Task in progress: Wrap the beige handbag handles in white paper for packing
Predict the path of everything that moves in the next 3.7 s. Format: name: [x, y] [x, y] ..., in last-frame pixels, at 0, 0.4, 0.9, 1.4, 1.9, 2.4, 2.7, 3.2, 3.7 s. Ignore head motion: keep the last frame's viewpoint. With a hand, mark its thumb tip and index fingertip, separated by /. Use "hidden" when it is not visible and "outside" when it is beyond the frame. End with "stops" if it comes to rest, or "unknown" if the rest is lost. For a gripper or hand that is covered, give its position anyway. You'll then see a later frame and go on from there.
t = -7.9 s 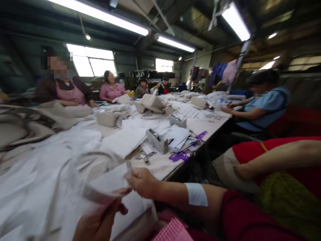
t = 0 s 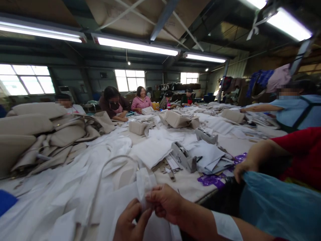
beige handbag with white foam cover: [135, 214] [137, 240] [143, 232] [143, 237] [131, 232] [138, 236] [144, 236] [147, 229] [141, 238]
white wrapping paper strip: [144, 187] [140, 191] [144, 190] [144, 189] [143, 197] [144, 196] [142, 191] [150, 200] [148, 199]
left hand: [150, 208]/[150, 217] [145, 200]/[145, 204] [150, 208]/[150, 213] [146, 191]/[144, 195] [146, 203]/[145, 209] [146, 194]/[149, 207] [144, 190]/[146, 201] [152, 198]/[151, 212] [150, 198]/[150, 212]
right hand: [147, 198]/[153, 200] [147, 214]/[151, 219] [148, 196]/[154, 198] [146, 202]/[148, 209] [145, 190]/[152, 194] [142, 198]/[149, 204] [152, 191]/[147, 189] [170, 190]/[171, 191] [175, 228]/[173, 222]

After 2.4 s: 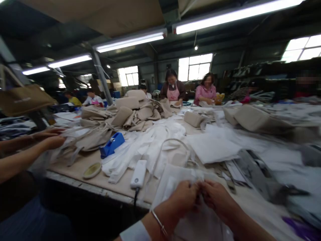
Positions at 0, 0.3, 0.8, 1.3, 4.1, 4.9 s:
beige handbag with white foam cover: [188, 204] [193, 209] [196, 206] [190, 207] [183, 211] [182, 213]
white wrapping paper strip: [198, 179] [196, 174] [202, 187] [200, 184] [197, 185] [198, 189]
left hand: [201, 179]/[200, 191] [199, 175]/[198, 184] [206, 186]/[201, 197] [203, 184]/[199, 195] [197, 188]/[197, 199] [199, 191]/[198, 205]
right hand: [197, 180]/[201, 188] [207, 180]/[200, 175] [228, 193]/[227, 194] [232, 231]/[227, 224] [219, 226]/[212, 226] outside

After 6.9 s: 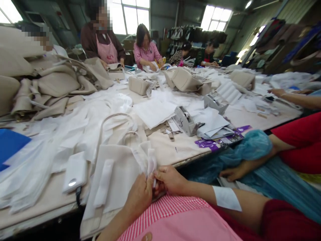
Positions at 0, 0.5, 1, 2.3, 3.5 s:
right hand: [152, 172]/[154, 178] [150, 175]/[154, 184] [155, 180]/[155, 179] [171, 141]/[171, 137] [171, 135]/[174, 137]

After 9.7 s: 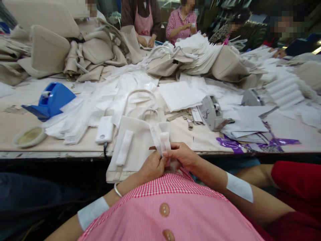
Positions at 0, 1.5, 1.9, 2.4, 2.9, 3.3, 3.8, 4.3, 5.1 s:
left hand: [168, 155]/[170, 155] [168, 157]/[165, 165] [167, 156]/[167, 165] [165, 158]/[163, 166] [170, 154]/[165, 167] [169, 154]/[163, 168] [168, 154]/[163, 168] [169, 155]/[162, 167] [166, 158]/[167, 163]
right hand: [164, 154]/[163, 151] [171, 152]/[167, 153] [180, 165]/[170, 156] [162, 154]/[164, 156] [162, 149]/[152, 149] [162, 147]/[161, 152] [162, 148]/[161, 151] [160, 152]/[162, 153] [170, 159]/[161, 154]

